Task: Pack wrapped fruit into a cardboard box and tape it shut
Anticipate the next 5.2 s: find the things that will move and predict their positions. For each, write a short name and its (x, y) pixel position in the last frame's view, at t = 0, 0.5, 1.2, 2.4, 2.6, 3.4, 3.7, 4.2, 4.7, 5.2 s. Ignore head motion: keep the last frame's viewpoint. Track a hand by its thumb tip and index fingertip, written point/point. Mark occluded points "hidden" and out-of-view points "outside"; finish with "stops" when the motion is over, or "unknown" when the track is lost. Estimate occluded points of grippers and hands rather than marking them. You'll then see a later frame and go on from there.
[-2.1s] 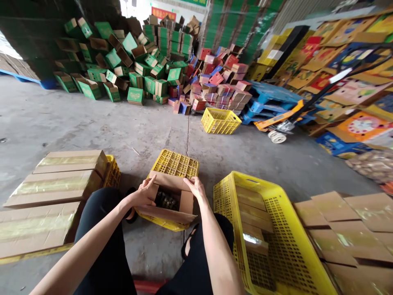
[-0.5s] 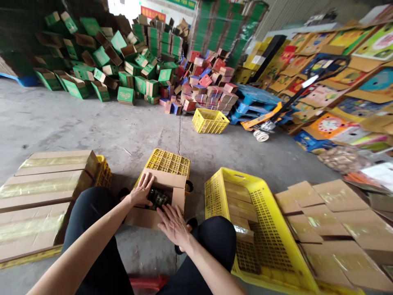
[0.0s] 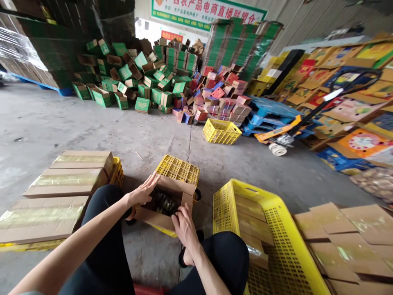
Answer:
open brown cardboard box: (165, 204) (169, 201) (172, 201) (171, 194) (172, 202) (166, 204) (167, 204) (164, 205) (167, 203) (169, 203)
left hand: (147, 196)/(159, 176) (148, 190)/(157, 181) (149, 200)/(149, 180) (165, 197)/(159, 175) (165, 196)/(159, 175) (159, 197)/(159, 181) (159, 194)/(160, 181) (160, 196)/(163, 182) (151, 193)/(158, 185) (156, 197)/(161, 195)
right hand: (175, 215)/(173, 215) (197, 211)/(189, 204) (194, 208)/(197, 199) unknown

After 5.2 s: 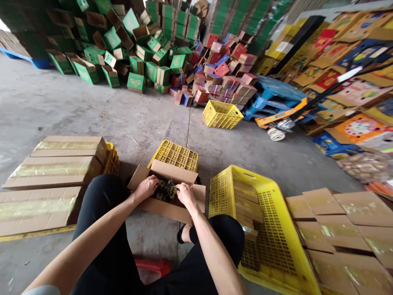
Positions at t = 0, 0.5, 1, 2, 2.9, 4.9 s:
left hand: (155, 186)/(160, 184) (161, 201)/(161, 195) (161, 190)/(162, 189) (156, 184)/(159, 184) (160, 190)/(161, 184) (170, 202)/(170, 195)
right hand: (180, 192)/(175, 188) (173, 202)/(171, 189) (182, 193)/(178, 190) (177, 191)/(178, 184) (174, 195)/(170, 191) unknown

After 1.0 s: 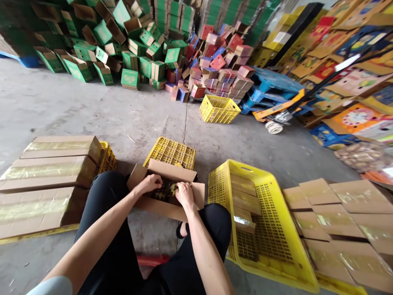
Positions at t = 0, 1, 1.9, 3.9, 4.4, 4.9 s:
left hand: (158, 186)/(160, 186) (153, 181)/(156, 180) (157, 186)/(159, 181) (167, 197)/(167, 190) (161, 199)/(164, 193) (160, 201)/(164, 193)
right hand: (179, 189)/(175, 186) (174, 186)/(176, 179) (171, 191)/(167, 187) unknown

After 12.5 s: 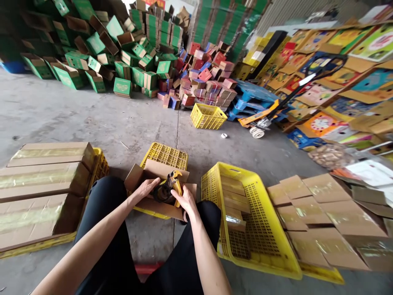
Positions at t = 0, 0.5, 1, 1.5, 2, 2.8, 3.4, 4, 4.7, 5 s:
yellow tape roll: (161, 193) (161, 193) (169, 191) (171, 192) (165, 188) (167, 191) (162, 191) (162, 191) (162, 190) (163, 193)
yellow and black tape dispenser: (171, 188) (178, 185) (193, 179) (192, 178) (192, 178) (179, 180) (175, 180) stops
left hand: (161, 182)/(162, 184) (160, 179)/(163, 177) (164, 190)/(167, 181) (160, 192)/(170, 182) (154, 189)/(162, 177) (167, 180)/(168, 179) (164, 178)/(162, 175) (165, 179)/(164, 175) (163, 176)/(162, 175) (167, 179)/(164, 176)
right hand: (173, 191)/(176, 186) (186, 187)/(185, 187) (197, 184)/(198, 182) unknown

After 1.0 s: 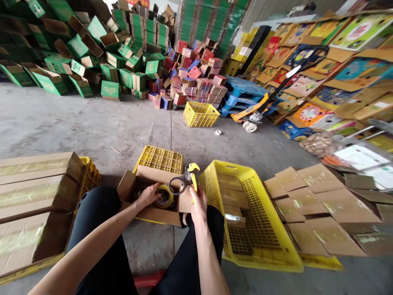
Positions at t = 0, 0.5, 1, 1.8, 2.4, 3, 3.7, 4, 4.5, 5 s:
yellow tape roll: (163, 196) (165, 197) (158, 194) (160, 198) (154, 198) (154, 198) (154, 197) (155, 200) (157, 200) (160, 201)
yellow and black tape dispenser: (187, 180) (187, 180) (186, 180) (172, 184) (169, 184) (168, 183) (166, 182) (166, 184) stops
left hand: (158, 195)/(161, 185) (154, 198)/(163, 186) (146, 196)/(154, 182) (158, 187)/(160, 184) (155, 184)/(154, 181) (155, 185)/(155, 180) (154, 182)/(154, 180) (158, 185)/(156, 181) (160, 185)/(159, 183) (161, 186)/(160, 188)

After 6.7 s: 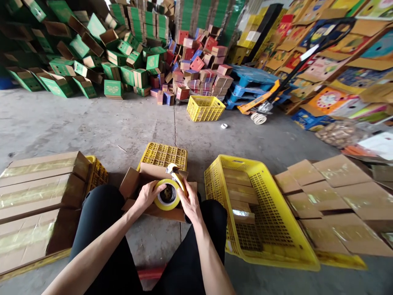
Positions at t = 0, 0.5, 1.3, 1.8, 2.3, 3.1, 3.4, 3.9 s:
yellow tape roll: (167, 194) (166, 191) (165, 194) (166, 193) (165, 195) (169, 195) (171, 192) (175, 190)
yellow and black tape dispenser: (177, 179) (177, 177) (175, 178) (176, 178) (176, 178) (176, 176) (183, 174) (186, 173)
left hand: (166, 184)/(164, 187) (164, 181)/(163, 184) (158, 179)/(158, 185) (160, 179)/(165, 180) (164, 189)/(163, 180) (164, 185)/(166, 182) (164, 186)/(165, 181) (159, 182)/(169, 182)
right hand: (179, 188)/(181, 177) (182, 187)/(182, 176) (172, 192)/(178, 175) (173, 192)/(179, 174) unknown

